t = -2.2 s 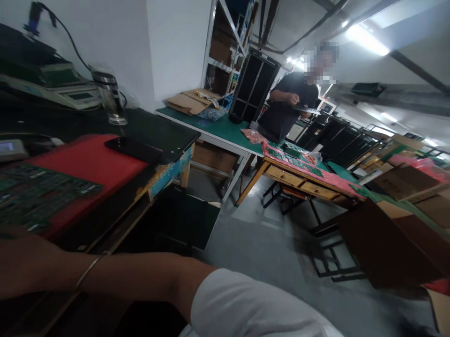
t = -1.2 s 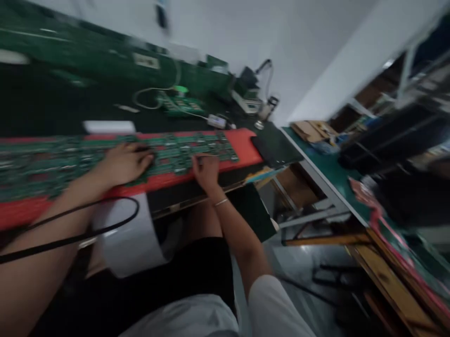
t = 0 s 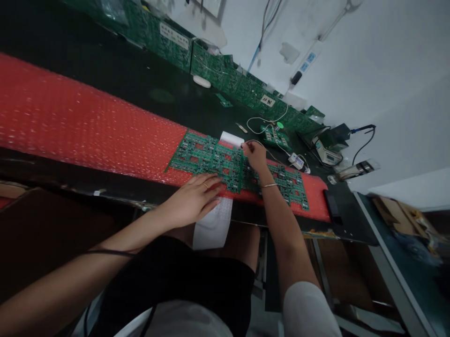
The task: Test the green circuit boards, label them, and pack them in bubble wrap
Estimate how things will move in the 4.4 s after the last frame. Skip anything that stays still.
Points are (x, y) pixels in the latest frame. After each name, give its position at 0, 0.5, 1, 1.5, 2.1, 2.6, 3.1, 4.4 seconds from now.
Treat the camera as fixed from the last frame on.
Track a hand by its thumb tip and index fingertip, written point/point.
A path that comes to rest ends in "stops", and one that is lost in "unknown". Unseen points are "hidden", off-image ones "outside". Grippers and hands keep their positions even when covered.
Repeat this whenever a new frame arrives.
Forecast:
thin test cable with plug: (250, 141) (247, 140) (245, 140) (246, 140) (246, 139) (251, 140) (252, 139) (244, 163)
left hand: (219, 201)/(227, 189) (216, 206)/(224, 198) (223, 223)/(224, 218) (223, 218)/(226, 217) (227, 177)/(228, 179) (233, 156)/(231, 157) (233, 161)/(236, 161) (225, 221)/(227, 217)
right hand: (240, 143)/(243, 148) (236, 143)/(240, 151) (236, 142)/(237, 146) (235, 142)/(237, 147) (236, 142)/(237, 147) (240, 138)/(243, 147) (242, 138)/(242, 144) (230, 166)/(235, 175)

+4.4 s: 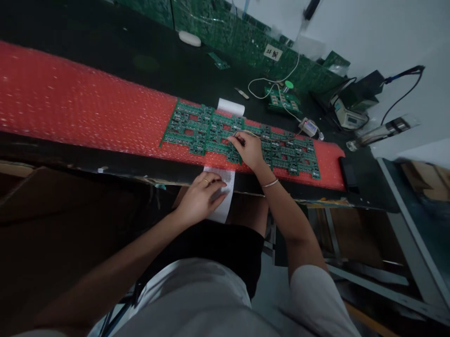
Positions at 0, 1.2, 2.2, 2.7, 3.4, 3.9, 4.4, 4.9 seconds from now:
thin test cable with plug: (243, 131) (243, 132) (246, 128) (232, 118) (230, 115) (232, 115) (232, 114) (242, 118)
white label strip: (221, 193) (219, 193) (219, 193) (219, 193) (221, 190) (220, 183) (221, 183) (216, 194)
left hand: (225, 191)/(227, 187) (228, 152)/(228, 152) (234, 166)/(233, 160) (223, 177)/(229, 163) (227, 191)/(229, 186) (230, 188)/(233, 189) (231, 190)/(232, 194) (211, 121)/(212, 125)
right hand: (227, 135)/(233, 145) (228, 135)/(234, 144) (231, 131)/(233, 139) (219, 129)/(218, 131) (218, 131)/(217, 130) (216, 130)/(216, 130) (218, 130)/(217, 131) (232, 126)/(230, 127)

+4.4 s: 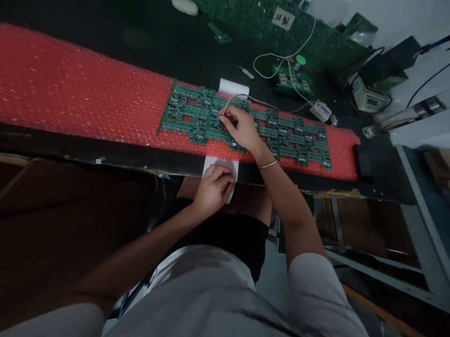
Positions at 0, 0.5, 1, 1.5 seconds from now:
thin test cable with plug: (234, 96) (245, 101) stops
white label strip: (223, 174) (217, 187) stops
left hand: (234, 181)/(235, 185) (211, 105)/(213, 110) unknown
right hand: (219, 116)/(218, 117) (234, 111)/(232, 112) stops

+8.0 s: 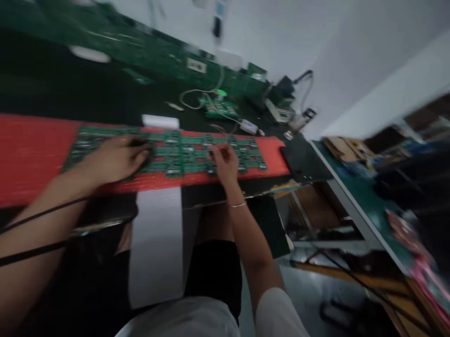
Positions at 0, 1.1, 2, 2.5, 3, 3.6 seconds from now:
thin test cable with plug: (226, 140) (124, 109) (128, 112) (125, 110) (127, 109) (122, 105)
left hand: (143, 149)/(143, 148) (146, 223)/(155, 217) (146, 221)/(152, 215) (155, 224)/(159, 207) (144, 231)/(146, 210) (133, 222)/(138, 218)
right hand: (210, 145)/(213, 147) (108, 119)/(123, 126) (109, 123)/(122, 127) (97, 121)/(124, 126) (104, 122)/(125, 126) (97, 113)/(124, 123)

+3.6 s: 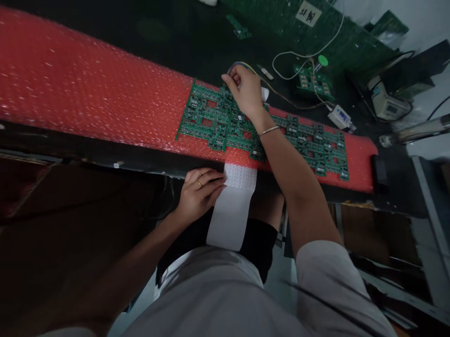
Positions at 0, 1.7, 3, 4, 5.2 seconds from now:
thin test cable with plug: (238, 63) (241, 75) (242, 74) (234, 105) (227, 106)
left hand: (223, 185)/(226, 183) (218, 102)/(221, 94) (222, 104)/(214, 94) (228, 99)/(211, 85) (228, 186)/(230, 184)
right hand: (217, 69)/(228, 83) (225, 79)/(226, 87) (227, 74)/(228, 84) (212, 114)/(222, 123) (209, 114)/(216, 122)

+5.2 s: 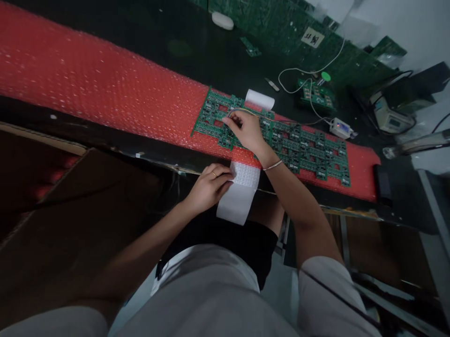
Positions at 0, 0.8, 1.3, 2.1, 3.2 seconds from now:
thin test cable with plug: (237, 110) (237, 111) (244, 106) (241, 105) (225, 94)
left hand: (233, 182)/(235, 180) (229, 178)/(231, 181) (221, 136)/(222, 139) (226, 152)/(228, 144) (229, 169)/(234, 161)
right hand: (220, 116)/(226, 124) (220, 117)/(227, 124) (228, 110)/(232, 121) (225, 108)/(228, 116) (208, 109)/(209, 109)

